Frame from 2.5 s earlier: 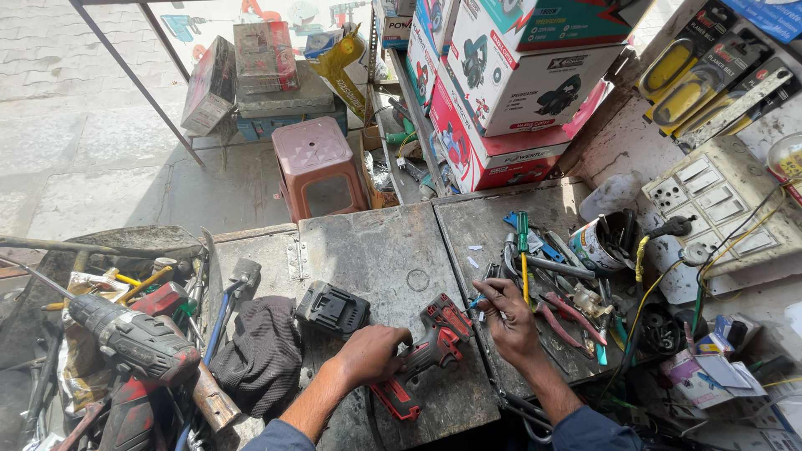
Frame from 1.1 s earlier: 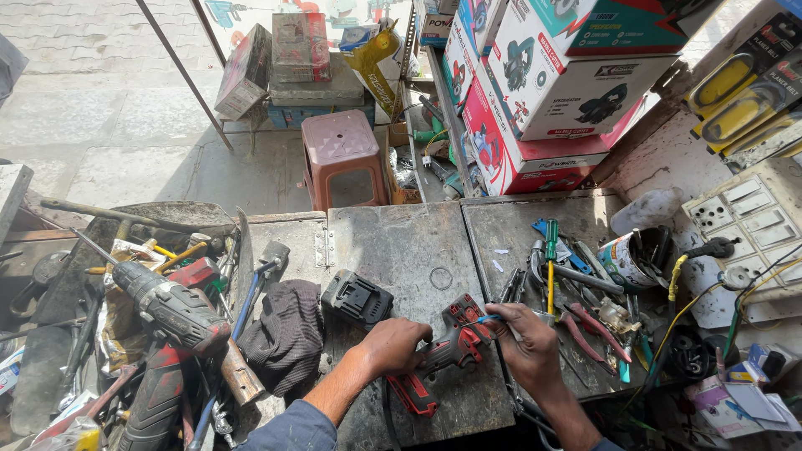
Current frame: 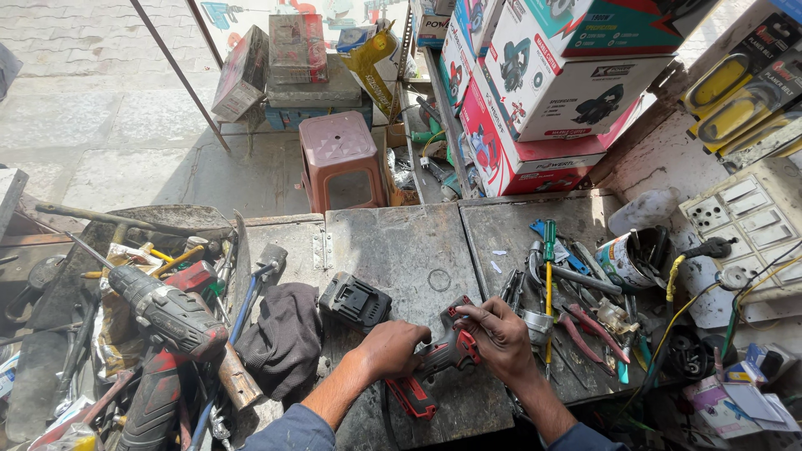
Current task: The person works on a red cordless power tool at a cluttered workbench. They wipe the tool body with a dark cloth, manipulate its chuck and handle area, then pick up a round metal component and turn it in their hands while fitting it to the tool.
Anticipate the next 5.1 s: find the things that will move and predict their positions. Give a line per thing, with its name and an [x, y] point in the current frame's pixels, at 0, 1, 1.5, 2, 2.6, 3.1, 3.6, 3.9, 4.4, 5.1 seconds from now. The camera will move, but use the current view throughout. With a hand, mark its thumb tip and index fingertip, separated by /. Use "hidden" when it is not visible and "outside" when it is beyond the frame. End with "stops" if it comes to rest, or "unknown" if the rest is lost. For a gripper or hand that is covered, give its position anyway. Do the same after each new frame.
small blue screwdriver: [465, 321] [468, 325] hidden hidden [449, 348] [444, 345] [444, 342] [435, 341] [434, 340] [494, 332]
left hand: [417, 359]/[424, 342] [418, 359]/[423, 340] [419, 360]/[422, 348] [415, 343]/[417, 328] [406, 313]/[402, 298] [404, 325]/[400, 309] [406, 319]/[403, 301] [410, 319]/[406, 300] [412, 321]/[408, 300] [391, 349]/[402, 338]
right hand: [467, 324]/[459, 306] [471, 328]/[473, 314] [470, 329]/[477, 326] [473, 342]/[465, 329] [462, 356]/[457, 328] [456, 354]/[454, 326] [456, 352]/[451, 331] [446, 347]/[436, 325] [444, 347]/[433, 324] [491, 340]/[501, 327]

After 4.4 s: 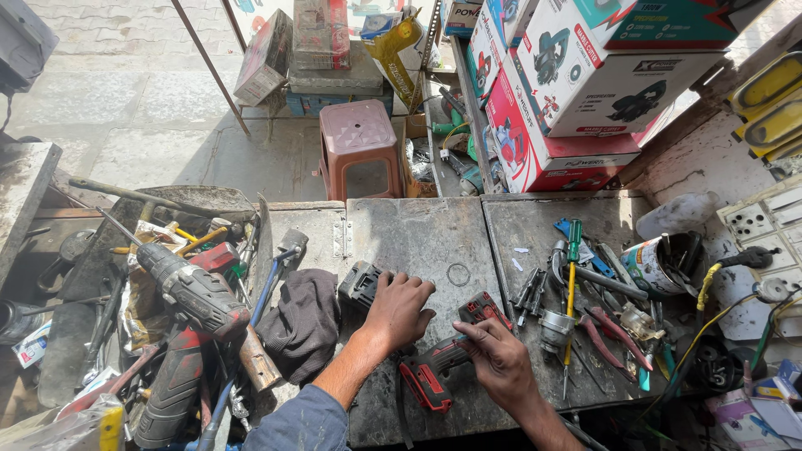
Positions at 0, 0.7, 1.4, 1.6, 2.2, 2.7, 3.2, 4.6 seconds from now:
small blue screwdriver: [462, 337] [524, 332] [523, 374] [524, 368] [493, 399] stops
cup-shaped metal gear housing: [556, 330] [556, 330] [556, 330] [556, 330] [556, 330] [562, 327] [560, 328] [443, 303]
round metal hammer assembly with spring: hidden hidden hidden hidden hidden [455, 303] [456, 301] [412, 262]
left hand: [431, 315]/[428, 293] [408, 342]/[419, 331] [408, 350]/[412, 343] [410, 350]/[415, 341] [411, 338]/[421, 323] [453, 325]/[460, 287] [456, 321]/[459, 286] [425, 270]/[413, 253]
right hand: [464, 343]/[454, 319] [513, 339]/[524, 327] [510, 384]/[526, 386] [516, 384]/[530, 390] [543, 366]/[554, 367] [538, 336]/[582, 320] [539, 343]/[579, 324] [427, 326]/[459, 288]

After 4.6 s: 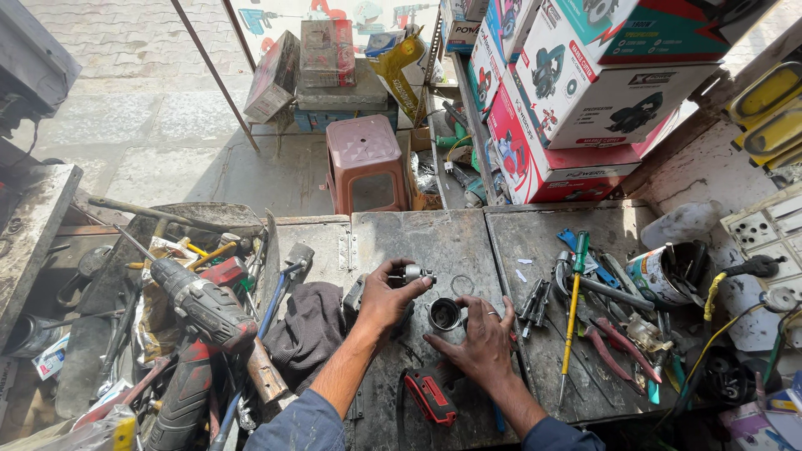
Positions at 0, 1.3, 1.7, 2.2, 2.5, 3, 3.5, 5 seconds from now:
cup-shaped metal gear housing: [445, 314] [478, 320] [460, 314] [480, 279] [488, 283] [478, 283] [498, 269] [498, 269]
round metal hammer assembly with spring: [415, 274] [430, 289] [430, 286] [428, 292] [427, 300] [418, 311] [425, 320] [458, 308]
left hand: [428, 282]/[416, 265] [445, 306]/[426, 265] [434, 287]/[436, 265] [417, 268]/[440, 278] [409, 261]/[445, 292] [400, 257]/[434, 304] [416, 266]/[443, 302] [442, 296]/[452, 292]
right hand: [431, 338]/[461, 300] [466, 339]/[485, 301] [447, 329]/[468, 294] [467, 292]/[485, 260] [478, 297]/[493, 263] [465, 296]/[478, 268] [421, 343]/[428, 300] [446, 326]/[461, 289]

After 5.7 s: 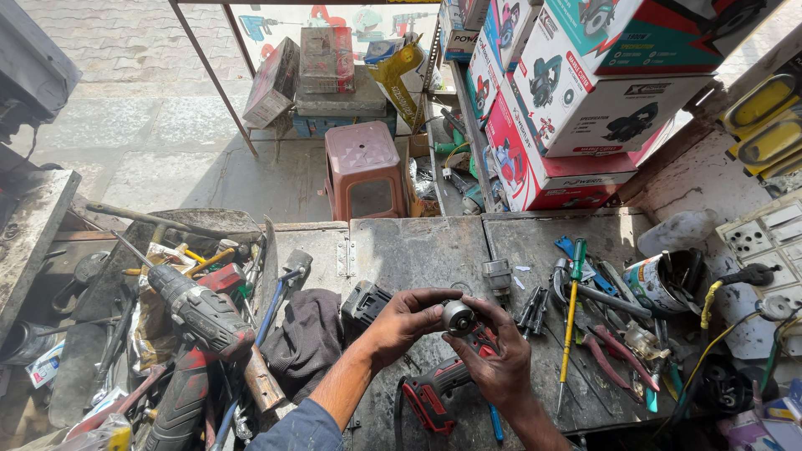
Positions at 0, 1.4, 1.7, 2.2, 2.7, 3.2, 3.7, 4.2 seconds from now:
left hand: [441, 310]/[459, 294] [441, 313]/[460, 298] [444, 313]/[461, 299] [441, 318]/[466, 308] [443, 309]/[465, 310] [444, 309]/[467, 309] [451, 325]/[457, 303] [454, 328]/[454, 309]
right hand: [449, 342]/[474, 299] [449, 344]/[475, 304] [448, 343]/[473, 303] [446, 346]/[472, 308] [445, 348]/[470, 310] [446, 349]/[472, 309] [470, 338]/[482, 302] [467, 344]/[481, 308]

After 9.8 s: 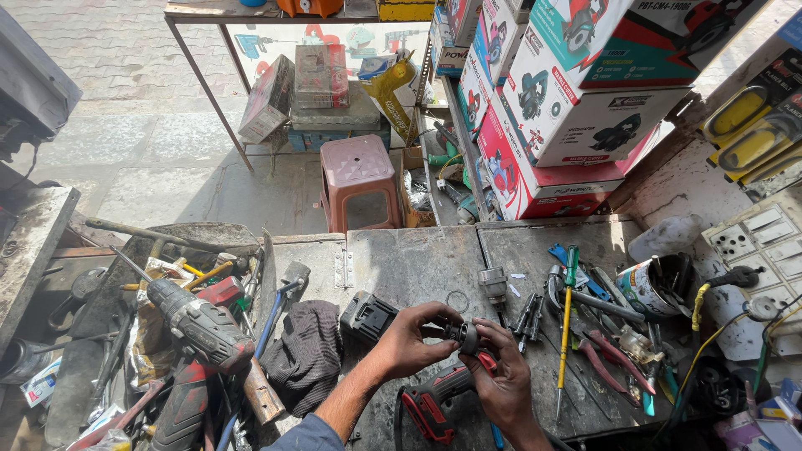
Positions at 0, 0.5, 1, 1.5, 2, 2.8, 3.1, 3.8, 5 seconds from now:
right hand: [464, 358]/[476, 326] [462, 353]/[473, 321] [463, 354]/[471, 324] [466, 354]/[471, 320] [467, 354]/[471, 323] [462, 358]/[489, 321] [455, 360]/[478, 326] [450, 368]/[473, 329] [447, 369]/[466, 331]

